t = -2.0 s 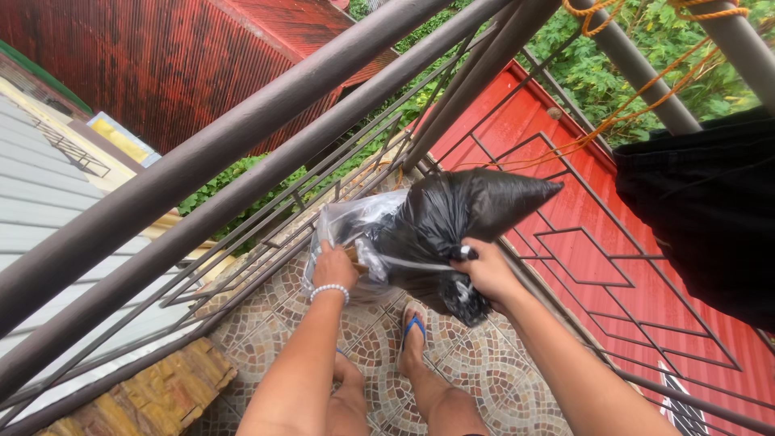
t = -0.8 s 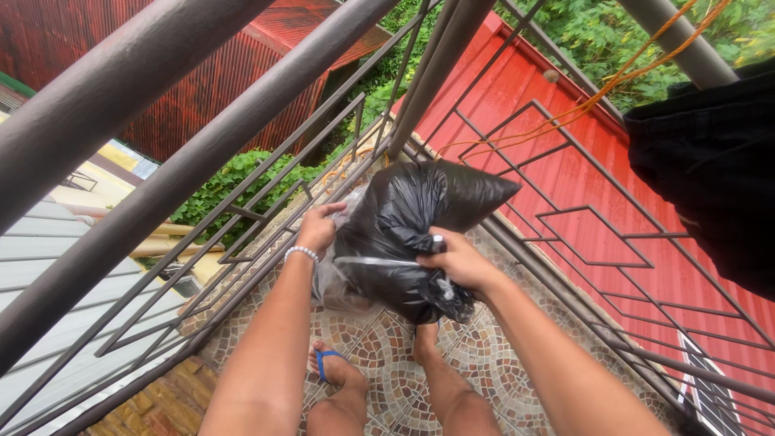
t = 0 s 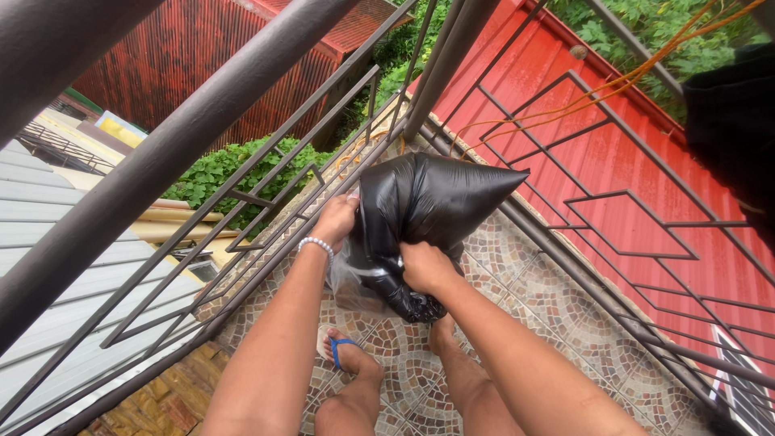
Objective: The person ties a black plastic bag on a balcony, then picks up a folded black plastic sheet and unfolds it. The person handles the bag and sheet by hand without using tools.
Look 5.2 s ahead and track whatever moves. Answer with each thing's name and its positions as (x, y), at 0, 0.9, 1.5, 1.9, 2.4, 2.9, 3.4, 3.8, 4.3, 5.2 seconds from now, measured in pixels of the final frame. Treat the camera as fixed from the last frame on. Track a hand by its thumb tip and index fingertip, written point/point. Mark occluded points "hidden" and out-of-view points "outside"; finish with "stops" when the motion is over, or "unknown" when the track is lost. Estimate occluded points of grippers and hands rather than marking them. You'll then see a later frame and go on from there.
black plastic garbage bag: (418, 224) (411, 210) (397, 193) (381, 203) (402, 205) (396, 219) (390, 227) (385, 223) (378, 236) (392, 258)
clear plastic trash bag: (351, 272) (342, 266) (339, 269) (343, 288) (364, 292) (354, 300) (442, 260) (439, 252) (437, 253) (327, 248)
left hand: (356, 196)/(361, 199) (349, 228)/(339, 202) (367, 222)/(350, 198) (332, 220)/(319, 205) (333, 231)/(367, 202) (364, 239)/(356, 228) (345, 233)/(333, 226) (336, 228)/(332, 233) (339, 235)/(327, 230) (362, 243)/(371, 241)
right hand: (413, 266)/(405, 256) (431, 287)/(399, 254) (372, 248)/(370, 243) (476, 211)/(477, 205) (440, 214)/(437, 213) (445, 221)/(438, 216) (448, 249)/(454, 244) (452, 224)/(458, 220) (450, 212)/(448, 219) (428, 255)/(396, 232)

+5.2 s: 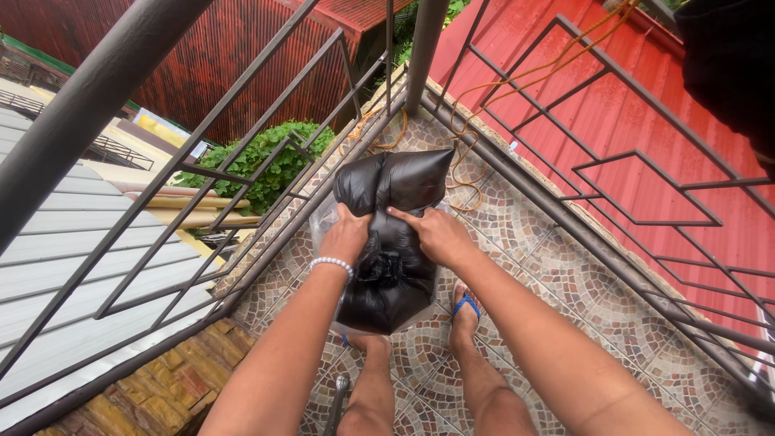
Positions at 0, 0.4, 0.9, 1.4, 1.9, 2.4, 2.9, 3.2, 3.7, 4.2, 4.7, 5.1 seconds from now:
black plastic garbage bag: (390, 236) (386, 237) (395, 235) (395, 228) (393, 223) (397, 216) (398, 223) stops
clear plastic trash bag: (325, 230) (322, 223) (331, 224) (452, 240) (335, 258) (325, 238) stops
left hand: (360, 224)/(371, 221) (364, 226)/(359, 231) (362, 234)/(364, 231) (363, 232)/(360, 201) (359, 240)/(364, 226) (380, 230)/(385, 213) (389, 240)/(388, 239) (390, 236)/(390, 237) (388, 238)/(388, 239) (393, 236)/(390, 230) stops
right hand: (424, 230)/(388, 209) (444, 217)/(419, 191) (444, 203)/(438, 200) (475, 227)/(474, 223) (399, 261)/(391, 246) (396, 231)/(393, 227) (397, 237)/(396, 231) (395, 237)/(393, 235) (394, 238)/(393, 236) (400, 233)/(400, 229) stops

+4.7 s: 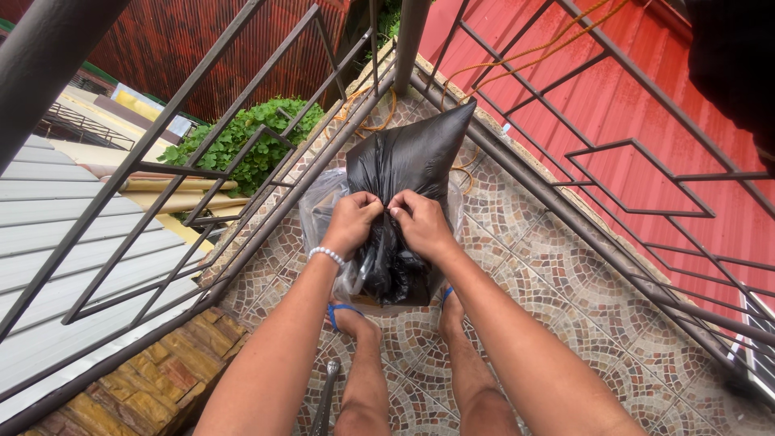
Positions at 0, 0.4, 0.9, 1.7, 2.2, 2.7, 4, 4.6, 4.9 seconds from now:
left hand: (380, 205)/(382, 209) (384, 210)/(382, 206) (389, 205)/(383, 204) (385, 209)/(382, 199) (395, 205)/(356, 172) (368, 229)/(356, 207) (389, 228)/(374, 200) (375, 230)/(375, 204) (373, 225)/(375, 203)
right hand: (394, 209)/(394, 205) (398, 207)/(400, 205) (395, 202)/(395, 199) (406, 199)/(406, 188) (396, 200)/(397, 174) (401, 191)/(399, 162) (405, 227)/(399, 166) (409, 228)/(398, 173) (408, 228)/(399, 172)

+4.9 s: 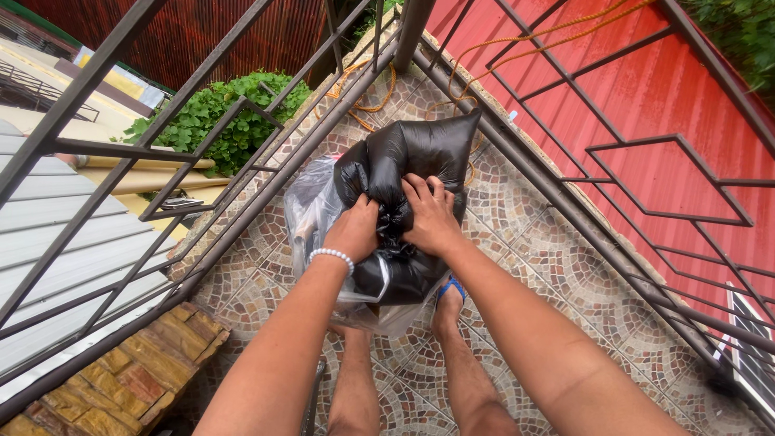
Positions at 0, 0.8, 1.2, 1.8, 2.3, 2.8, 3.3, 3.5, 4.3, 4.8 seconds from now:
left hand: (371, 234)/(374, 210) (398, 210)/(361, 190) (371, 197)/(365, 191) (366, 211)/(372, 205) (385, 218)/(373, 187) (393, 194)/(390, 179) (388, 178)/(382, 179) (382, 175)/(374, 181) (388, 214)/(344, 156) (381, 217)/(369, 217)
right hand: (406, 238)/(401, 180) (406, 233)/(404, 187) (404, 237)/(402, 188) (417, 221)/(409, 196) (403, 185)/(402, 177) (401, 176)/(401, 172) (398, 174)/(401, 171) (395, 171)/(400, 168) (409, 194)/(408, 187) (396, 197)/(402, 178)

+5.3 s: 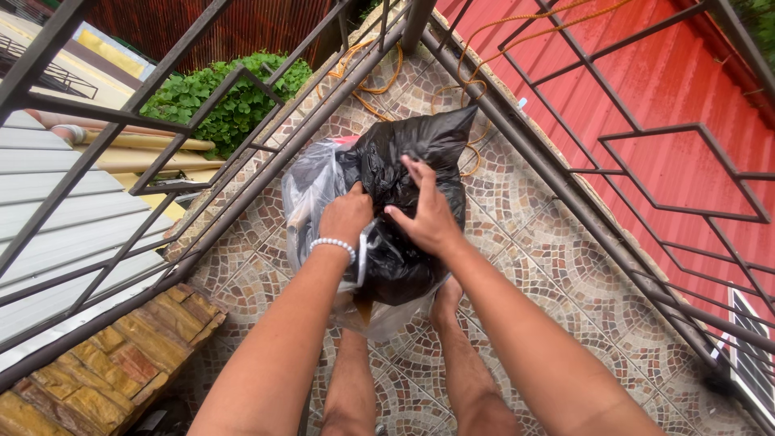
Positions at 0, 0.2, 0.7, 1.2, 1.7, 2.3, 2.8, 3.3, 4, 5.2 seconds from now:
black plastic garbage bag: (403, 203) (401, 200) (397, 200) (387, 209) (378, 205) (380, 202) (372, 207) (376, 215) (394, 208) (407, 174)
clear plastic trash bag: (312, 216) (312, 216) (312, 216) (347, 285) (337, 295) (342, 304) (350, 282) (364, 256) (403, 257) (365, 233)
left hand: (365, 205)/(361, 212) (375, 208)/(363, 211) (379, 213)/(365, 186) (324, 185)/(318, 179) (302, 223)/(300, 206) (318, 180)/(329, 168) (342, 214)/(338, 203) (334, 213)/(342, 214) (339, 198)/(333, 187) (337, 134)/(335, 120)
right hand: (390, 209)/(413, 163) (401, 239)/(424, 160) (398, 217)/(388, 180) (395, 219)/(402, 185) (399, 208)/(404, 184) (347, 255)/(333, 232) (373, 251)/(366, 227) (452, 177)/(451, 177) (492, 197)/(491, 193) (399, 198)/(384, 185)

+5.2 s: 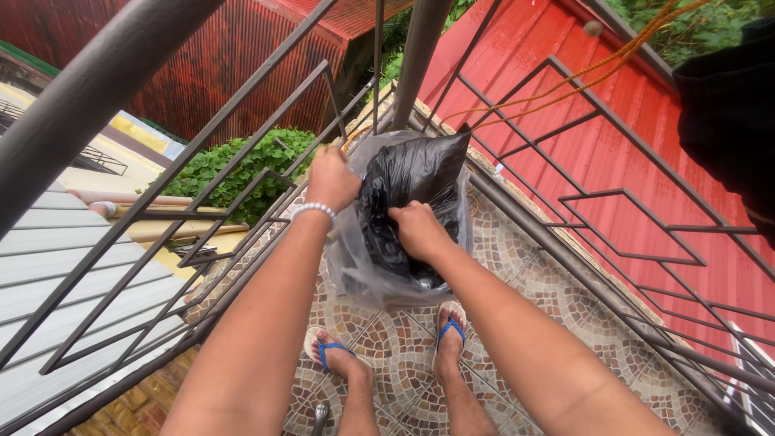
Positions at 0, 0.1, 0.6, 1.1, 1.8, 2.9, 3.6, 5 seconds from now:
black plastic garbage bag: (409, 200) (406, 203) (400, 199) (372, 183) (385, 165) (373, 190) (293, 386) hidden
clear plastic trash bag: (375, 248) (373, 248) (378, 246) (372, 234) (386, 225) (373, 257) (315, 423) hidden
left hand: (346, 172)/(344, 161) (364, 164)/(347, 144) (352, 120)/(350, 121) (326, 129)/(330, 124) (330, 151)/(334, 150) (314, 160)/(310, 151) outside outside
right hand: (404, 226)/(390, 216) (401, 232)/(383, 220) (385, 262)/(370, 248) (414, 217)/(430, 203) (423, 193)/(423, 192) (441, 193)/(437, 194) outside outside

